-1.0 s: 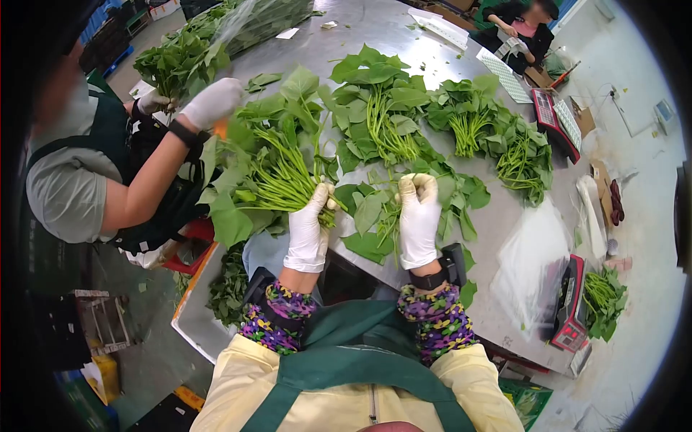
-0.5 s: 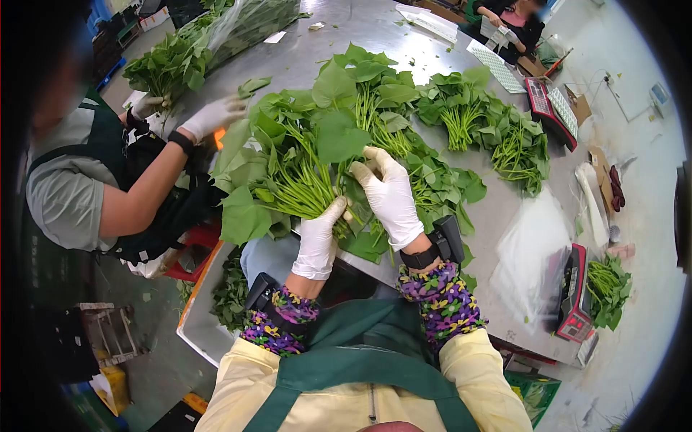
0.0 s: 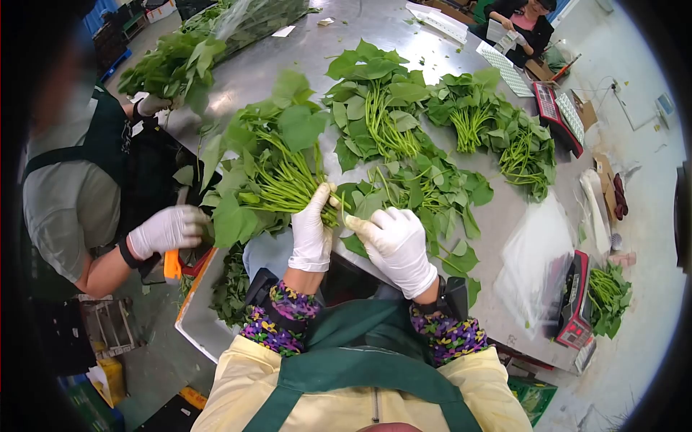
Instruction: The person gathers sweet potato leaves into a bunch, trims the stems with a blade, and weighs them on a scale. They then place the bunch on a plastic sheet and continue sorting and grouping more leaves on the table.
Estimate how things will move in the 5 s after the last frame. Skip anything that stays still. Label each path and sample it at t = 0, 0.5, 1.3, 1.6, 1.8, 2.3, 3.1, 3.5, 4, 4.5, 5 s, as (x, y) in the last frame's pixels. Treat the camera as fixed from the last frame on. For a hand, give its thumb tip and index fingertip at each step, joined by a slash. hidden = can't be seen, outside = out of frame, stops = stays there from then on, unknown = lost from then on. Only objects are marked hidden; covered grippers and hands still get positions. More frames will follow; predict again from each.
large bunch of sweet potato leaves: (272, 164) (291, 158) (323, 162) (377, 187) (403, 201) (482, 205) (516, 261) (512, 266) (513, 261) (574, 283) (584, 281)
left hand: (324, 185)/(326, 183) (339, 192)/(342, 185) (350, 199)/(353, 188) (372, 212)/(377, 202) (398, 230)/(403, 219) (455, 243)/(455, 233) (472, 302)/(468, 281) (488, 315)/(488, 295) (509, 314)/(506, 283) (469, 317)/(487, 303) (436, 277)/(448, 272)
right hand: (368, 231)/(355, 220) (359, 217)/(366, 210) (454, 290)/(427, 266) (462, 391)/(438, 397) (499, 337)/(497, 335) (476, 272)/(483, 252) (449, 326)/(508, 287) (471, 318)/(506, 286) (495, 294)/(515, 274) (521, 293)/(515, 289) (536, 292)/(529, 286)

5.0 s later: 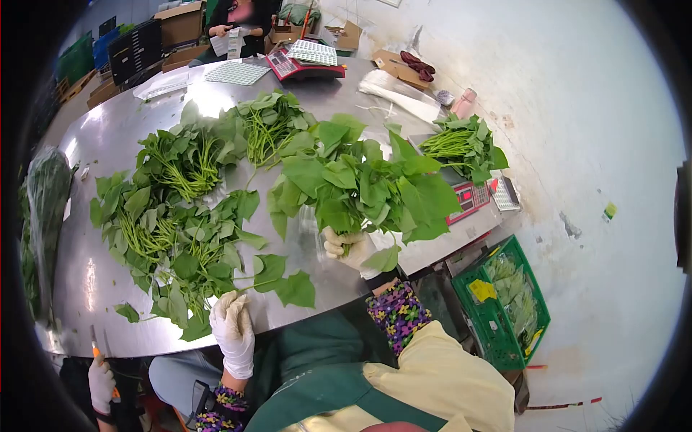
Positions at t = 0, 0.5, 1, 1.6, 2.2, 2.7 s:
large bunch of sweet potato leaves: (362, 189) (358, 170) (300, 37) (267, 106) (246, 125) (246, 125)
left hand: (243, 311)/(243, 301) (224, 307)/(223, 301) (206, 303)/(201, 296) (201, 304)/(197, 298) (158, 309)/(137, 303) (211, 293)/(170, 275)
right hand: (346, 235)/(337, 235) (349, 218)/(343, 213) (305, 81)/(313, 79) (268, 140)/(289, 119) (256, 237)/(257, 196) (233, 288)/(223, 232)

